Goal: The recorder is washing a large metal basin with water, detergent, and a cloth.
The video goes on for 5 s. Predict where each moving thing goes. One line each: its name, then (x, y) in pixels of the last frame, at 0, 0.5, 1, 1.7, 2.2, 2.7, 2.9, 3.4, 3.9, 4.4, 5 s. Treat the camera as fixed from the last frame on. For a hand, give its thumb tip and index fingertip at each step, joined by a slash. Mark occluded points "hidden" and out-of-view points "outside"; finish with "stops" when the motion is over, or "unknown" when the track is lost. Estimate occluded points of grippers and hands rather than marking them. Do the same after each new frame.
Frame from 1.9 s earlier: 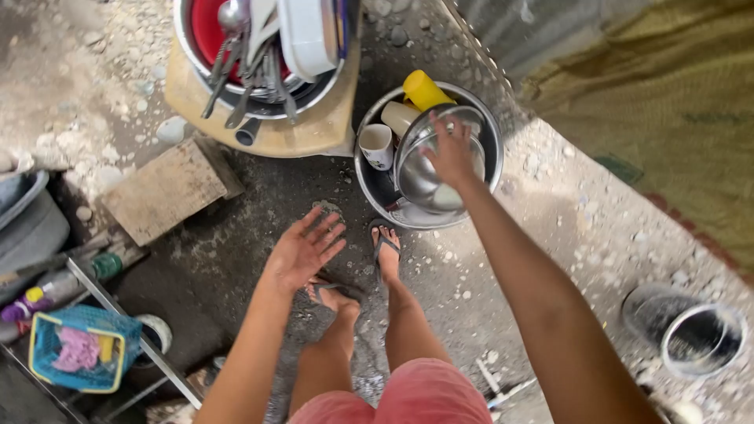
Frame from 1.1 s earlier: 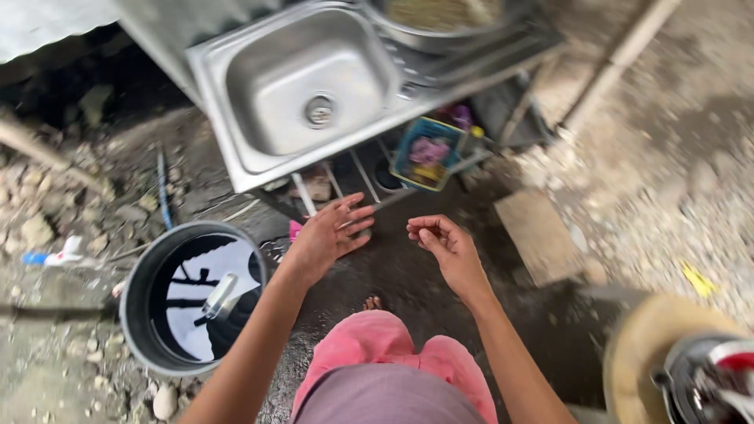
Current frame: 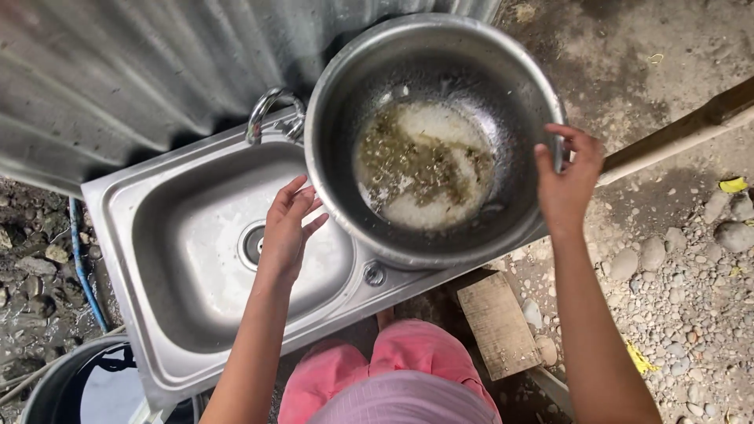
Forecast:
large metal basin: (434, 141) (438, 148) (303, 234) outside outside outside outside outside outside outside outside
left hand: (306, 195)/(307, 178) (317, 217)/(308, 190) (212, 374)/(194, 350) outside outside outside outside outside unknown
right hand: (536, 146)/(547, 131) (549, 142)/(563, 135) (406, 180)/(403, 165) outside outside outside outside outside outside outside outside

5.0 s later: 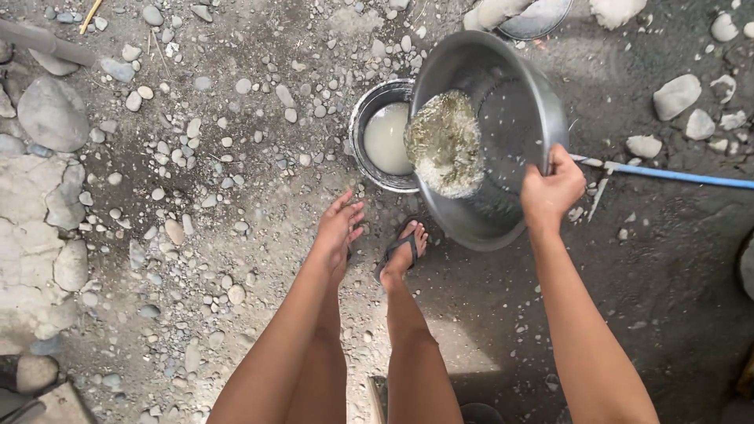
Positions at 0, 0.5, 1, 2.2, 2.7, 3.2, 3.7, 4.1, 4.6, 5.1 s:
large metal basin: (485, 141) (441, 115) (449, 119) (390, 138) (373, 131) (355, 118) (374, 144) (420, 186) outside outside
left hand: (351, 207)/(350, 193) (350, 195)/(347, 178) (372, 150)/(362, 137) (321, 205)/(301, 242) (315, 210)/(296, 240) (306, 203)/(298, 225) (308, 215)/(298, 237) (334, 249)/(325, 275) outside outside
right hand: (534, 166)/(543, 174) (459, 148)/(456, 150) (474, 102)/(482, 108) (374, 144)/(404, 121) (350, 146)/(382, 117) (383, 170)/(418, 143) (384, 186)/(417, 159) (471, 230)/(480, 216) outside outside

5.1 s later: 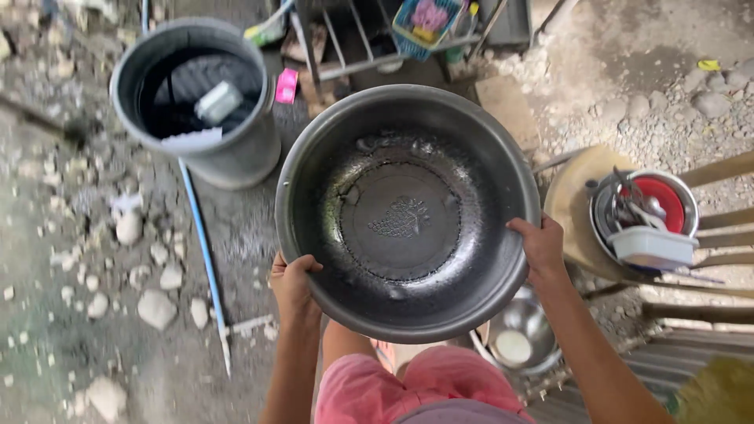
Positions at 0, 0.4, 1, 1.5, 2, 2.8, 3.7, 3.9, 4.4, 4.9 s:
large metal basin: (408, 213) (432, 117) outside outside outside outside outside outside outside outside
left hand: (312, 259)/(299, 254) (324, 152)/(313, 134) outside outside outside outside outside outside outside outside
right hand: (508, 225)/(509, 216) (547, 130)/(545, 130) outside outside outside outside outside outside outside outside

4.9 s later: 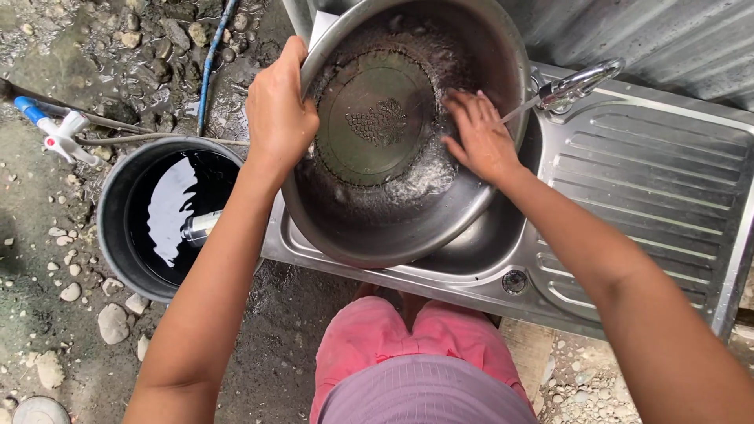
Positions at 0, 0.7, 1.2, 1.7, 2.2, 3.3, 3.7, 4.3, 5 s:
large metal basin: (404, 127) (405, 123) (405, 128) (411, 126) (381, 64) (369, 98) (390, 184) (469, 235) (512, 245)
curved chrome faucet: (580, 81) (580, 81) (580, 81) (580, 81) (580, 81) (580, 81) (580, 81) (580, 81) (556, 129)
left hand: (301, 96)/(302, 70) (312, 100)/(294, 111) (301, 125)/(295, 116) (305, 127)/(296, 128) (331, 160)/(331, 164) (257, 148)/(251, 163) (295, 221)/(286, 195) (415, 181)/(404, 171) (565, 120)/(565, 115)
right hand: (443, 148)/(442, 112) (322, 165)/(305, 139) (443, 178)/(427, 134) (350, 159)/(338, 156) (470, 153)/(455, 146) (466, 154)/(459, 148) (532, 218)/(543, 203) (600, 324)/(637, 307) (644, 346)/(681, 337)

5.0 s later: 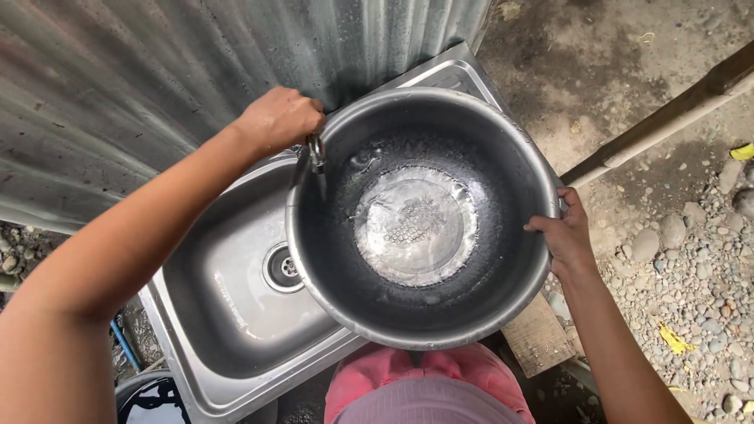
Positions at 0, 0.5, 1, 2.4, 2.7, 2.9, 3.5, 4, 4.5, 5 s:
large metal basin: (422, 218) (425, 192) (424, 156) (424, 156) hidden hidden hidden hidden hidden hidden
curved chrome faucet: (313, 139) (337, 120) (338, 99) hidden hidden hidden hidden hidden hidden hidden
blue plastic basket with yellow rim: hidden hidden hidden (425, 243) (424, 244) (427, 241) (422, 259) (431, 260) stops
pink cloth: hidden hidden hidden (399, 210) (399, 210) (395, 211) (454, 216) (443, 243) (445, 262) (459, 278)
grey crumpled rag: hidden hidden hidden hidden hidden hidden (429, 285) (429, 285) (429, 285) (424, 261)
yellow sponge: hidden hidden hidden (400, 235) (400, 235) (400, 235) (400, 235) (425, 240) (435, 248) (463, 258)
left hand: (308, 131)/(306, 128) (312, 111)/(314, 114) (341, 233)/(320, 198) (439, 315)/(430, 298) (417, 277)/(393, 264) (419, 270)/(397, 262) (398, 280)/(389, 260) (404, 281)/(392, 262) (403, 282)/(390, 262) (410, 275)/(405, 265)
right hand: (525, 222)/(544, 193) (532, 190)/(549, 163) (578, 146)/(589, 142) (466, 279)/(465, 273) (441, 256)/(449, 235) (432, 249)/(419, 232) (469, 247)/(477, 242) (449, 264)/(447, 257) (433, 272)/(438, 262) (429, 267)/(431, 262)

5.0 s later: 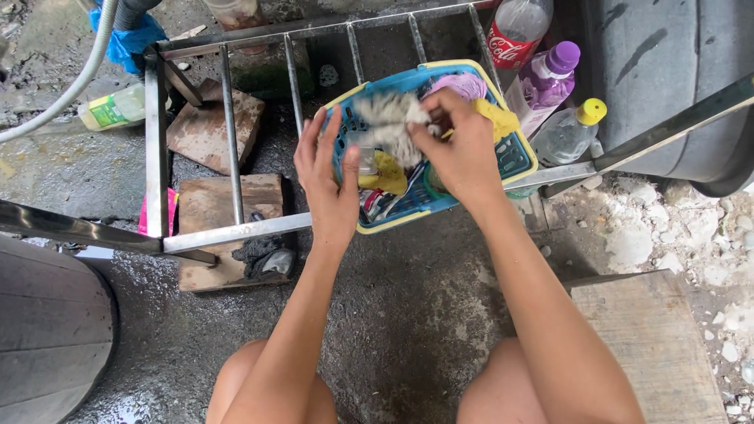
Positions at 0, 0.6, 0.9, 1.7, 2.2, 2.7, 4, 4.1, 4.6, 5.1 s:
grey crumpled rag: (395, 122) (335, 136) (337, 142) (321, 127) (326, 129) (333, 129) (369, 150) (369, 150) (347, 127) (349, 130)
yellow sponge: (497, 119) (454, 119) (438, 134) (424, 106) (372, 143) (385, 100) (430, 161) (430, 149) stops
yellow sponge: (384, 174) (384, 174) (384, 174) (384, 174) (403, 168) (422, 161) (409, 110) (408, 116) (405, 99) (405, 99)
small clear glass jar: (449, 174) (449, 174) (449, 174) (449, 174) (449, 174) (449, 174) (449, 174) (449, 174) (426, 156) (421, 186)
left hand: (359, 154)/(335, 109) (325, 134)/(316, 128) (333, 135)/(322, 131) (311, 133)/(310, 133) (325, 125)/(316, 129) (334, 124)/(324, 128) (393, 150)/(364, 141) (395, 181)/(357, 157) (335, 122)/(326, 123) (327, 136)/(315, 123)
right hand: (405, 139)/(414, 129) (477, 103)/(476, 81) (451, 156)/(457, 119) (439, 126)/(461, 70) (413, 191)/(390, 188) (436, 154)/(433, 130) (414, 123)/(430, 98) (427, 110)/(451, 71) (438, 151)/(437, 143) (457, 191)/(461, 170)

